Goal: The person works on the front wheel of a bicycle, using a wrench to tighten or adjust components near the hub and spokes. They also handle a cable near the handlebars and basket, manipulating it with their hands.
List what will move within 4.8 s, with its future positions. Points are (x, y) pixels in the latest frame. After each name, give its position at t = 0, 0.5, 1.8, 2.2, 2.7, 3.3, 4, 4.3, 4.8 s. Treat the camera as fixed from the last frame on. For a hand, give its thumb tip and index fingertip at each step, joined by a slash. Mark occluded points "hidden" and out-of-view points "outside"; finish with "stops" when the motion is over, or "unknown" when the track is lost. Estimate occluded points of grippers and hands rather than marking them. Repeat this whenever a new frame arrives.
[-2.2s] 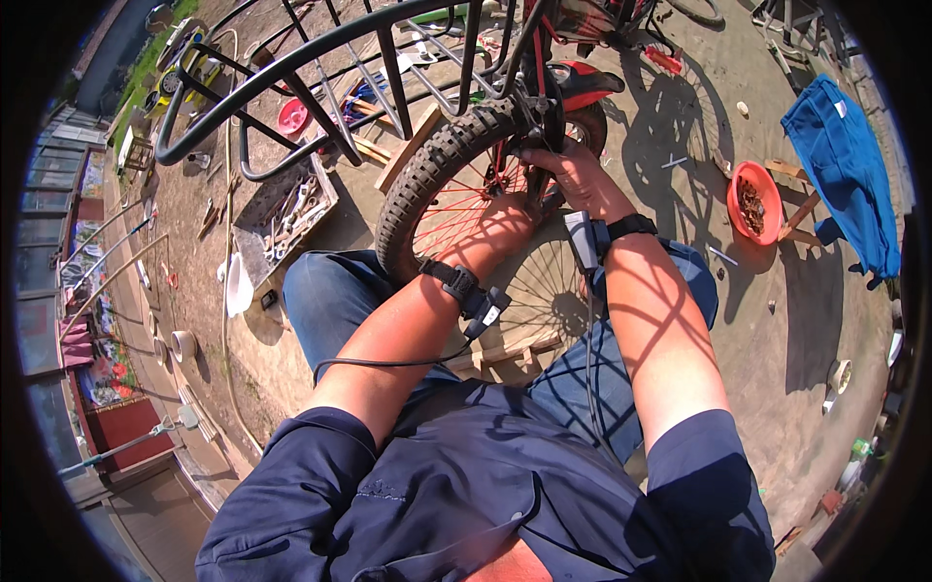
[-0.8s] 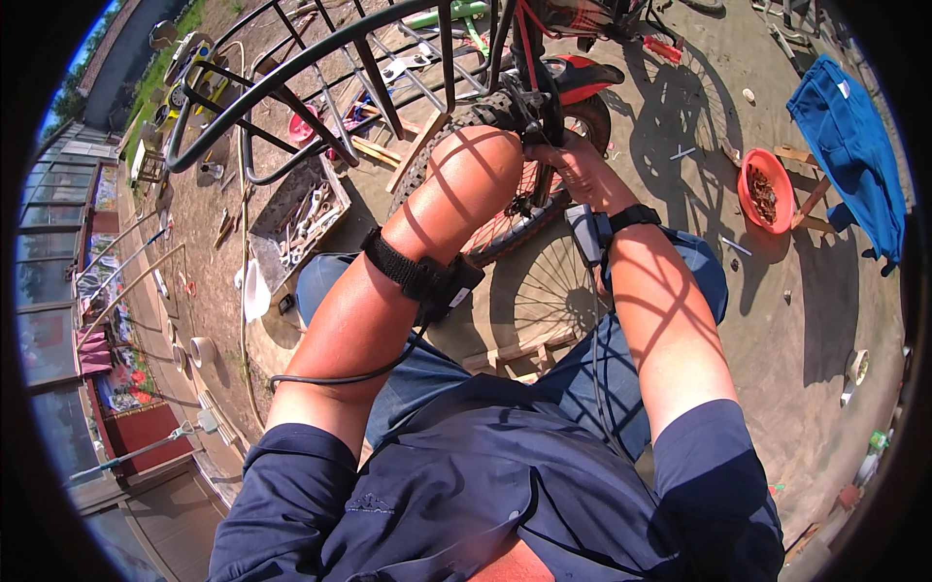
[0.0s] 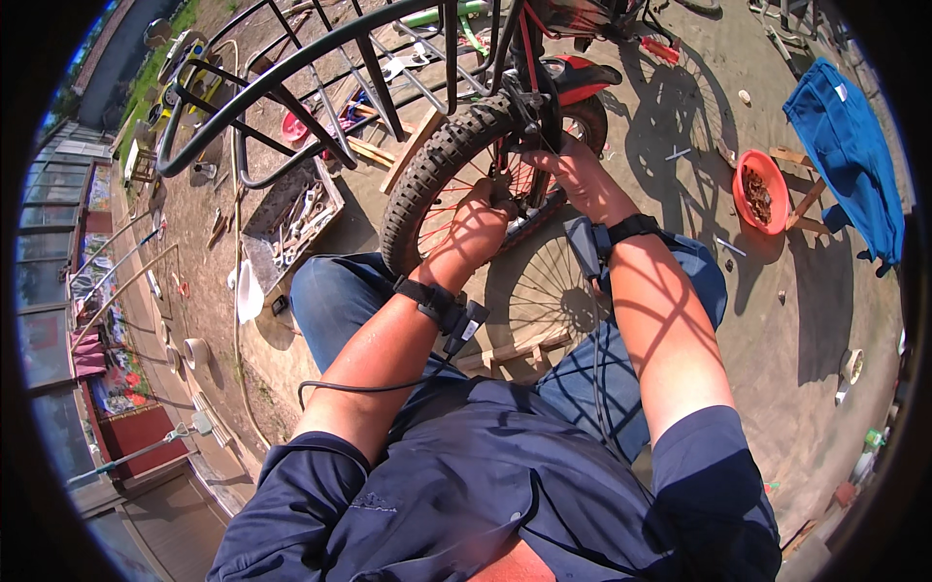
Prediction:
left hand: (511, 199)/(505, 196) (498, 163)/(505, 165) (499, 146)/(505, 162) (503, 146)/(514, 153) (501, 145)/(506, 160) (499, 140)/(505, 161) (501, 145)/(509, 154) (499, 144)/(509, 154) (503, 151)/(518, 148)
right hand: (529, 157)/(520, 139) (529, 153)/(536, 136) (520, 142)/(509, 158) (524, 146)/(516, 153) (523, 147)/(519, 144) (520, 146)/(514, 159) (521, 149)/(530, 146) (522, 146)/(531, 148) (518, 151)/(533, 154)

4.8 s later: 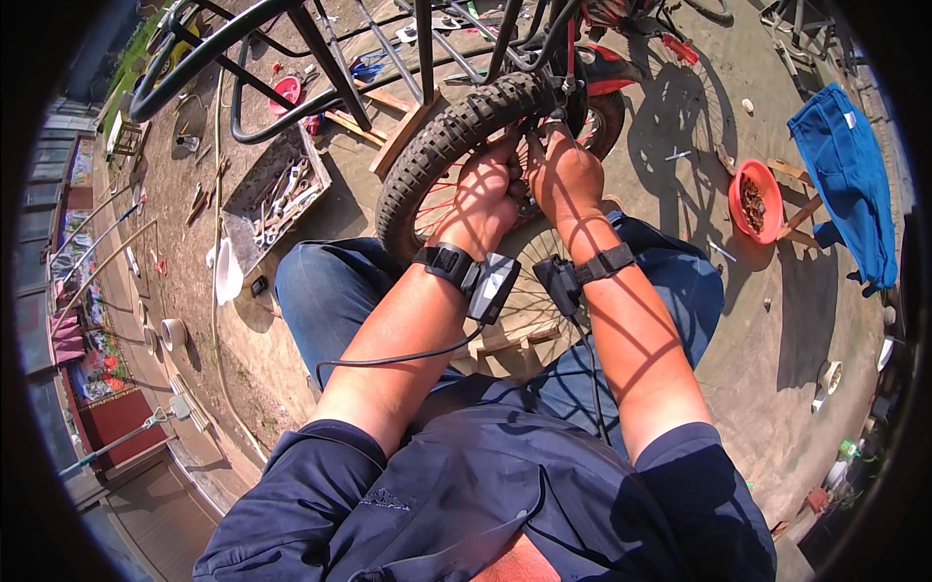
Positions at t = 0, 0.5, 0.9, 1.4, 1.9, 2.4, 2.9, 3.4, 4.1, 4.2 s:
left hand: (511, 139)/(527, 137) (512, 136)/(525, 140) (510, 133)/(523, 143) (509, 134)/(520, 146) (510, 134)/(522, 142) (510, 133)/(516, 149) (512, 132)/(514, 155) (514, 131)/(520, 149) (511, 136)/(522, 127) (511, 135)/(525, 134)

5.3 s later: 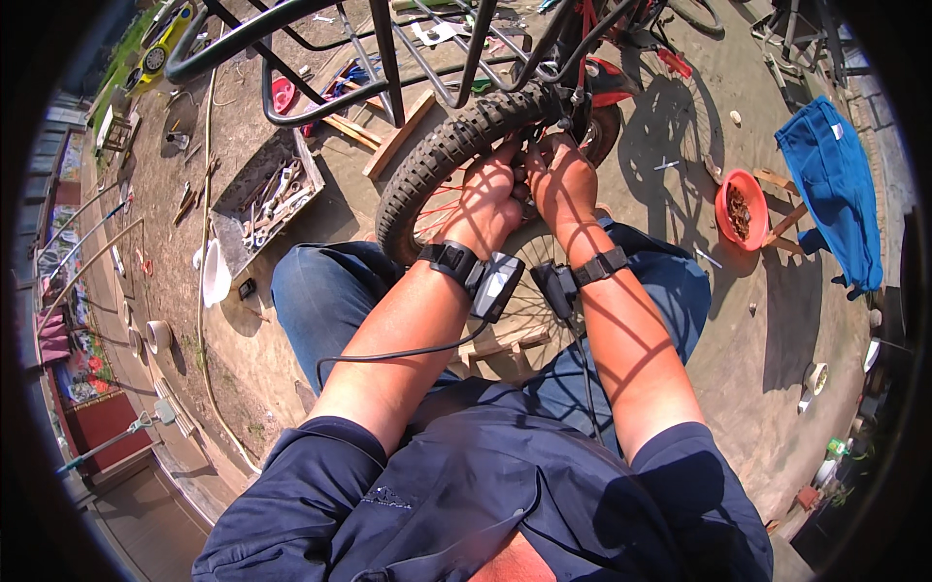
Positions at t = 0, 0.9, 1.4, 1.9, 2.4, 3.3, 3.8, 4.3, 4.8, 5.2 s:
small open-ended wrench: hidden (509, 196) (479, 233) (454, 277) (447, 297) stops
gray rubber brake pad: hidden (548, 177) (519, 200) (516, 257) (519, 279) (506, 287) (512, 284) stops
left hand: (512, 134)/(529, 148) (509, 157)/(515, 171) (503, 210)/(508, 219) (503, 269)/(500, 262) (492, 288)/(500, 282) (490, 294)/(506, 274) stops
right hand: (532, 148)/(543, 144) (555, 165)/(548, 173) (544, 192)/(533, 191) (525, 269)/(513, 252) (538, 284)/(513, 254) (523, 292)/(520, 270) (528, 286)/(528, 268) (540, 275)/(527, 262) (542, 269)/(523, 257) (541, 269)/(518, 261)

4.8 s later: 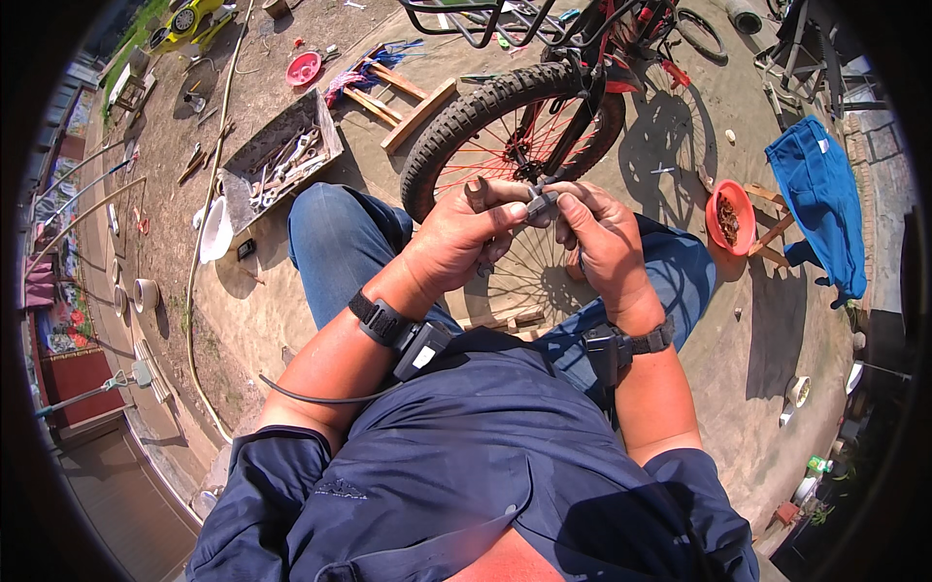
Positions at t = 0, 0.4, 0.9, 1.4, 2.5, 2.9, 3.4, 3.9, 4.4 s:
left hand: (522, 207)/(537, 199) (519, 209)/(533, 201) (516, 205)/(526, 199) (522, 209)/(530, 199) (523, 198)/(529, 216) stops
right hand: (563, 200)/(546, 191) (563, 197)/(541, 194) (563, 204)/(544, 192) (551, 222)/(543, 203) (545, 221)/(551, 215) (547, 226)/(547, 216) (553, 220)/(554, 216) (550, 226)/(556, 212) (547, 228)/(552, 216)

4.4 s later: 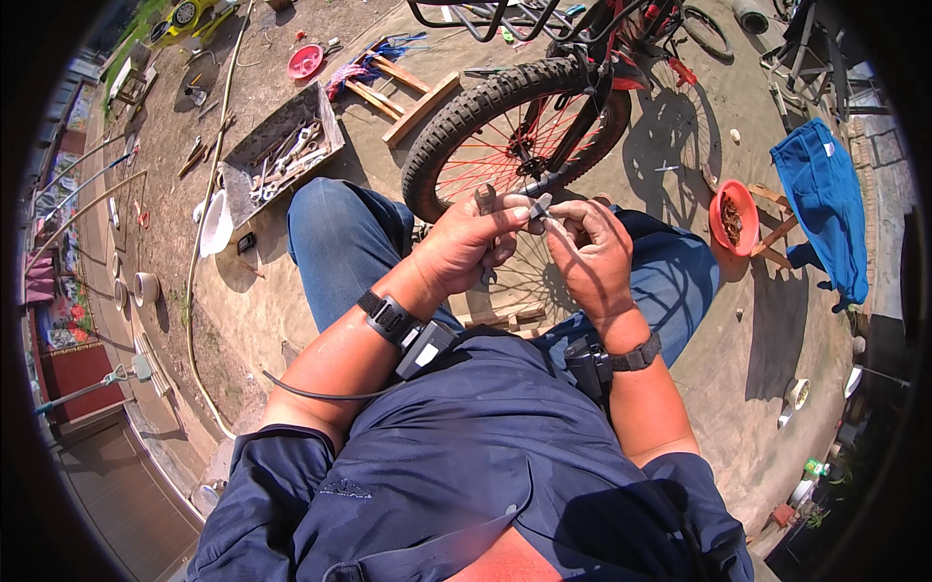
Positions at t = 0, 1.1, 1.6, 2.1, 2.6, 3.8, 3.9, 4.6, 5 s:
left hand: (526, 208)/(534, 211) (512, 196)/(511, 216) (520, 215)/(521, 220) (521, 217)/(523, 219) (523, 219)/(521, 219) (524, 221)/(526, 227) (524, 221)/(525, 227) (521, 216)/(528, 220) (522, 216)/(524, 219)
right hand: (550, 228)/(555, 215) (534, 232)/(530, 238) (534, 229)/(537, 225) stops

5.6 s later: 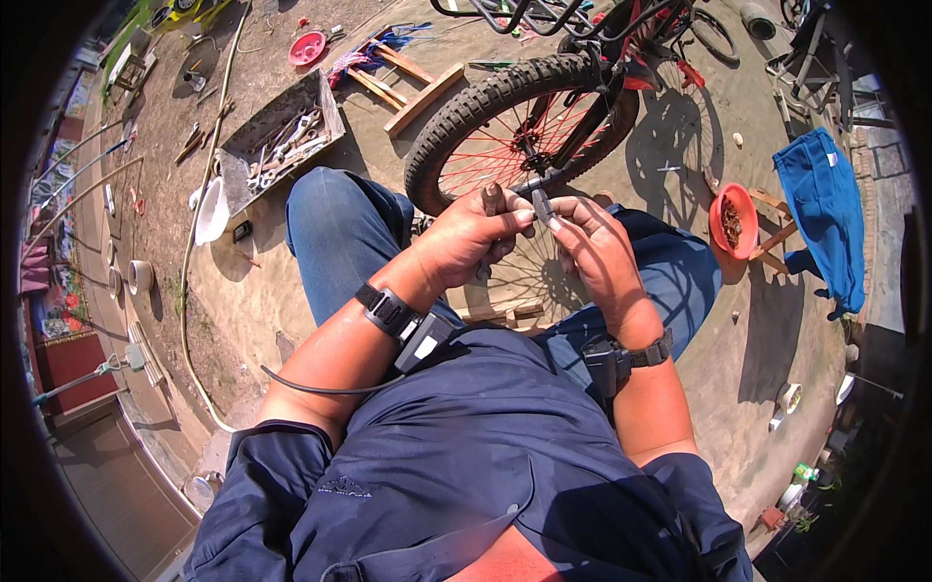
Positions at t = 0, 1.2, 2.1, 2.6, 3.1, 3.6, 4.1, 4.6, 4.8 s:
small open-ended wrench: (489, 217) (489, 215) (362, 111) (354, 91) (363, 86) (366, 81) (359, 84) (360, 111) (373, 125)
gray rubber brake pad: (542, 207) (541, 205) (388, 72) (382, 61) (393, 58) (396, 56) (389, 59) (386, 75) (403, 86)
left hand: (530, 216)/(528, 219) (529, 212)/(526, 220) (376, 85)/(387, 82) (366, 73)/(382, 68) (375, 68)/(393, 67) (381, 62)/(395, 67) (371, 70)/(386, 67) (371, 85)/(385, 83) (387, 94)/(402, 98)
right hand: (552, 224)/(544, 215) (545, 223)/(542, 213) (592, 153)/(589, 155) (612, 175)/(616, 180) (631, 165)/(628, 171) (647, 189)/(644, 185) (648, 191)/(642, 183) (613, 127)/(614, 135) (601, 118)/(594, 118)

